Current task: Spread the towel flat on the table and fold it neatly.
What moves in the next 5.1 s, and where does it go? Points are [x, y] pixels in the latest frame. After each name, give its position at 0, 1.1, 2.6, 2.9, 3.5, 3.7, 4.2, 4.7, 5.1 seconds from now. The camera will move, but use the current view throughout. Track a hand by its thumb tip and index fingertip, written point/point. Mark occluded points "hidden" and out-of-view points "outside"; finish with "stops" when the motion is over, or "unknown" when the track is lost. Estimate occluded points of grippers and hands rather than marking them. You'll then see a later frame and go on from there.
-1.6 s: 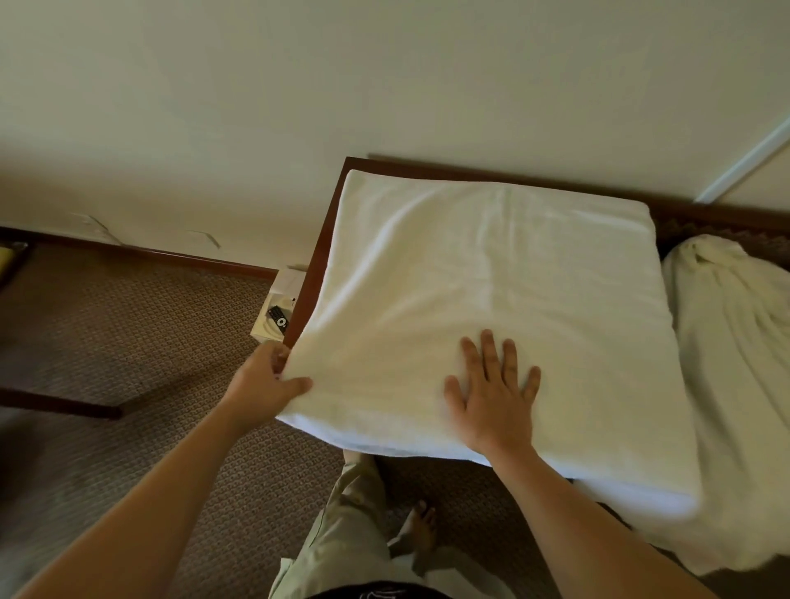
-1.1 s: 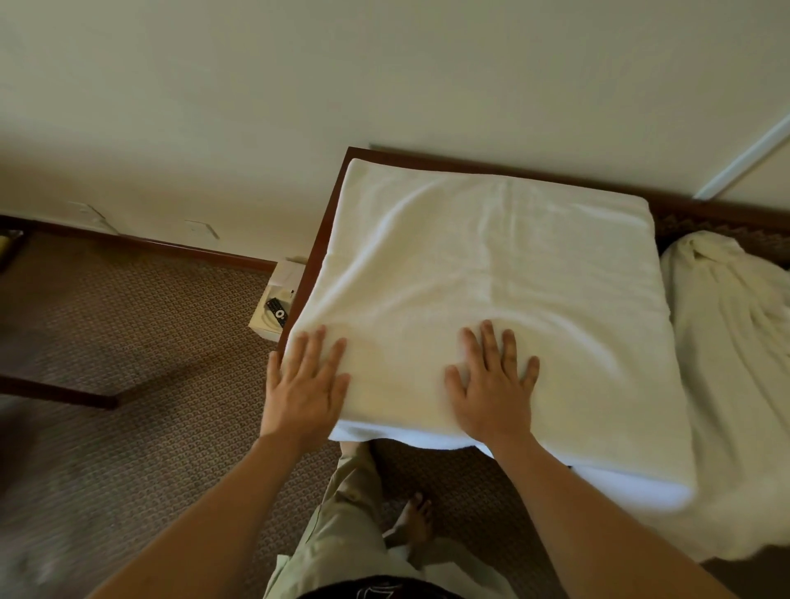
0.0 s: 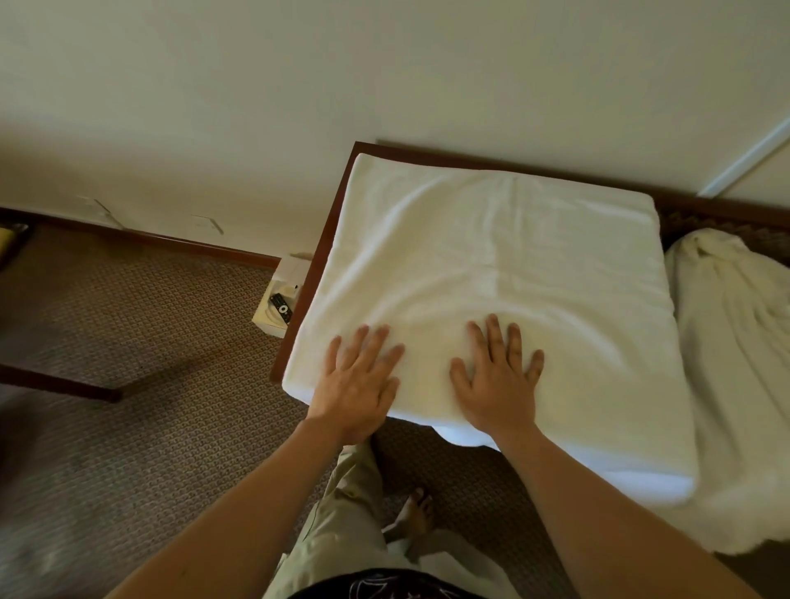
white hotel towel with gold lettering: [494, 309] [489, 300] [474, 267] [479, 264] [495, 253] [501, 265] [513, 270] [495, 288] [477, 273]
left hand: [393, 375]/[396, 335] [401, 239]/[382, 208] [519, 184]/[507, 161] [522, 178]/[505, 162] [556, 195]/[545, 171] [488, 177]/[470, 156] [483, 200]/[471, 174] [382, 159]/[372, 141] [376, 197]/[382, 175]
right hand: [458, 360]/[475, 325] [460, 269]/[472, 244] [661, 199]/[655, 207] [673, 181]/[671, 196] [624, 194]/[655, 184] [627, 194]/[661, 186] [539, 206]/[555, 186] [532, 208]/[554, 197] [369, 243]/[400, 229]

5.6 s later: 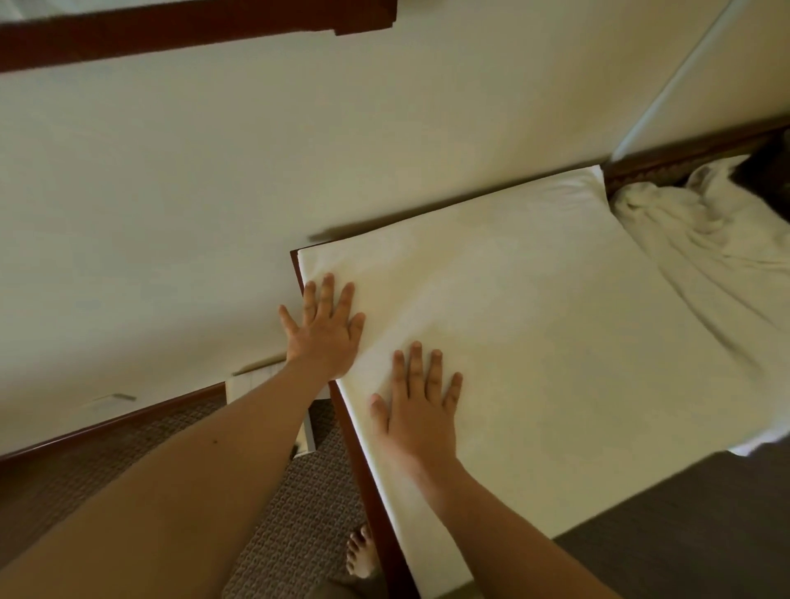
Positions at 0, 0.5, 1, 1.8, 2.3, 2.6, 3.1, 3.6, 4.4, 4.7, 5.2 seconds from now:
white hotel towel with gold lettering: [518, 352] [522, 362] [520, 391] [585, 358] [580, 307] [563, 306] [549, 302] [553, 299] [553, 302] [555, 319] [569, 324]
left hand: [358, 313]/[346, 282] [334, 323]/[308, 323] [262, 328]/[267, 305] [516, 182]/[508, 171] [572, 212]/[557, 198] [477, 215]/[458, 202] [446, 213]/[430, 212] [505, 240]/[475, 215] [518, 239]/[491, 215] [468, 259]/[435, 245] [468, 308]/[475, 324]
right hand: [376, 397]/[403, 354] [336, 477]/[368, 460] [344, 432]/[345, 453] [602, 278]/[597, 316] [643, 253]/[647, 274] [588, 191]/[592, 203] [574, 174]/[577, 184] [553, 201]/[552, 177] [536, 220]/[529, 194] [595, 202]/[601, 190] [617, 259]/[626, 282]

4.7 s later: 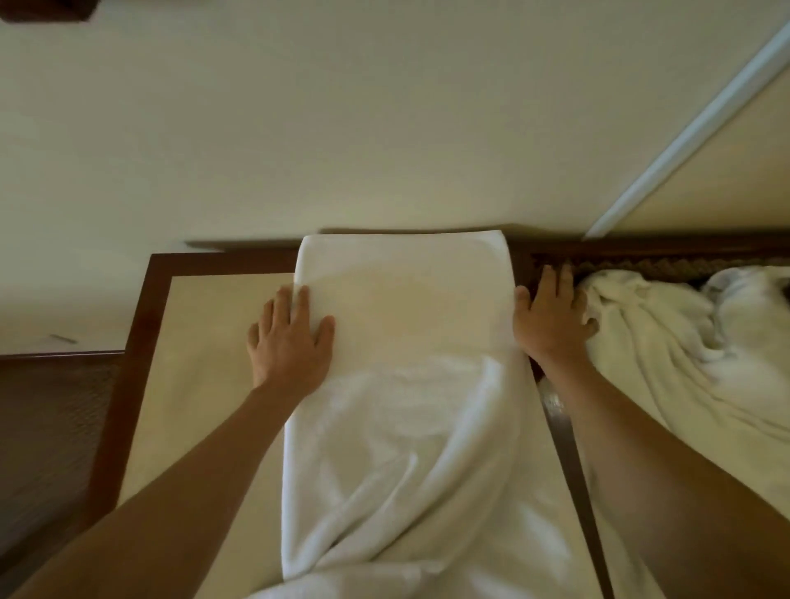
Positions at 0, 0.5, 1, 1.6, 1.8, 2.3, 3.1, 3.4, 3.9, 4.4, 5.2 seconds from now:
white hotel towel with gold lettering: [413, 420] [413, 436] [415, 440] [410, 451] [408, 464] [398, 579] [435, 562] [445, 575] [443, 554] [441, 553] [440, 541]
left hand: [327, 318]/[301, 289] [298, 378]/[301, 399] [298, 380]/[289, 388] [302, 419]/[285, 437] [291, 435]/[281, 440] outside outside outside outside outside outside
right hand: [524, 288]/[547, 273] [513, 371]/[518, 404] [537, 372]/[542, 382] [520, 369]/[537, 380] [520, 398]/[547, 401] outside outside outside outside outside outside

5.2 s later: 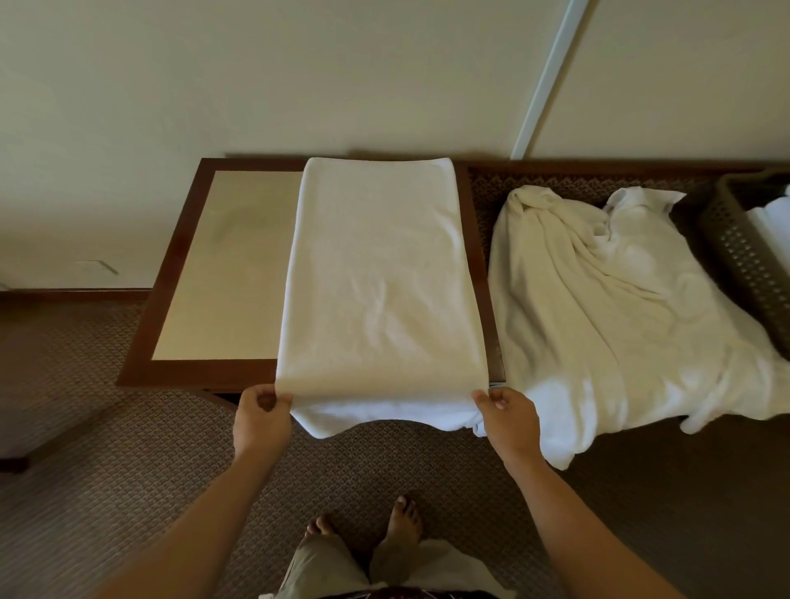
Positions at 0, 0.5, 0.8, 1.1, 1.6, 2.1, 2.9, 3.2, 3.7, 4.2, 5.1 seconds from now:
white hotel towel with gold lettering: [383, 290] [385, 296] [384, 289] [381, 285] [381, 277] [379, 278] [382, 282] [377, 285] [379, 287] [377, 279] [370, 264]
left hand: [282, 390]/[274, 388] [292, 363]/[276, 361] [286, 334]/[286, 340] [275, 306]/[288, 341] [281, 321]/[274, 327] [320, 327]/[304, 297] [302, 349]/[282, 318] [311, 349]/[282, 315] [315, 342]/[289, 314] [351, 319]/[338, 287] [313, 237]/[293, 213]
right hand: [478, 391]/[479, 409] [485, 370]/[484, 393] [465, 330]/[486, 357] [466, 318]/[477, 342] [484, 329]/[483, 326] [447, 322]/[458, 293] [476, 354]/[487, 324] [459, 355]/[478, 317] [452, 343]/[463, 312] [420, 318]/[430, 288] [417, 233]/[436, 209]

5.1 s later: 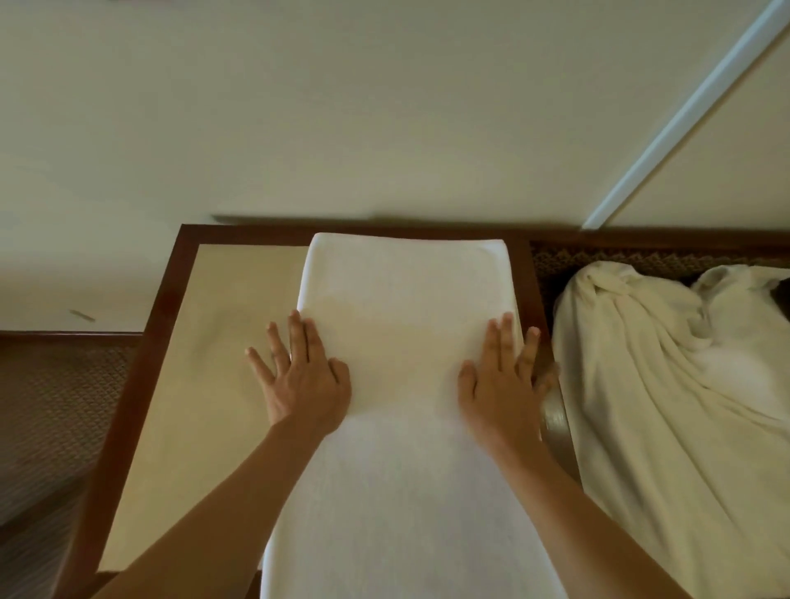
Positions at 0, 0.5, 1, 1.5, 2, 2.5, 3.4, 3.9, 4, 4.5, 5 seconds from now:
white hotel towel with gold lettering: [407, 401] [406, 364] [394, 349] [392, 387] [382, 400] [389, 443] [391, 446] [392, 468] [394, 482] [397, 545] [402, 555]
left hand: [329, 355]/[301, 317] [360, 277]/[342, 244] [349, 229]/[329, 223] [320, 225]/[317, 214] [357, 533]/[342, 473] outside outside outside outside outside outside
right hand: [475, 361]/[498, 321] [470, 282]/[489, 254] [444, 231]/[462, 228] [463, 246]/[481, 227] [482, 516]/[500, 461] outside outside outside outside outside outside

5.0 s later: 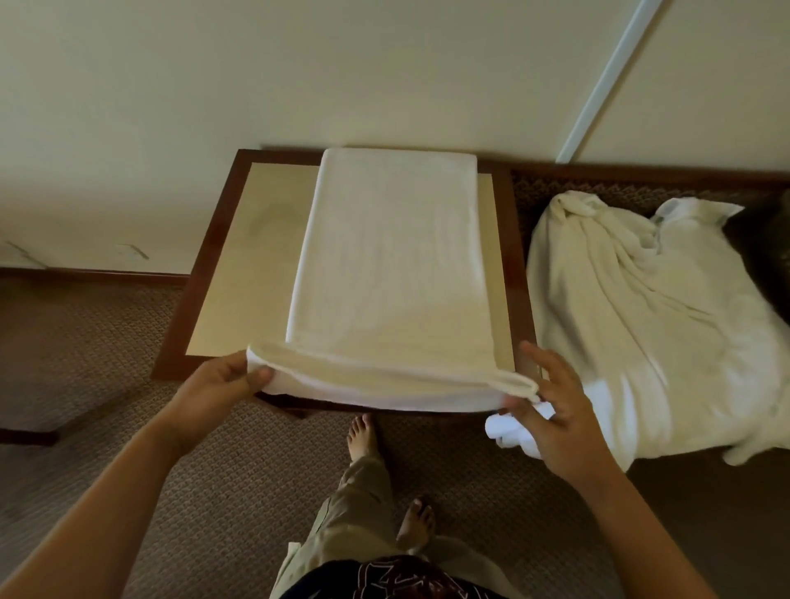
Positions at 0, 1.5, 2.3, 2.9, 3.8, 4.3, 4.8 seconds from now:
white hotel towel with gold lettering: [395, 287] [392, 234] [395, 255] [397, 258] [402, 321] [402, 286] [405, 279]
left hand: [278, 372]/[286, 366] [304, 270]/[299, 265] [343, 286]/[333, 254] [342, 393]/[325, 319] [280, 336]/[274, 332] [306, 208]/[297, 243] [342, 202]/[330, 209]
right hand: [508, 394]/[500, 382] [474, 282]/[494, 284] [446, 276]/[457, 249] [447, 395]/[462, 327] [522, 386]/[522, 363] [514, 240]/[509, 235] [495, 233]/[498, 243]

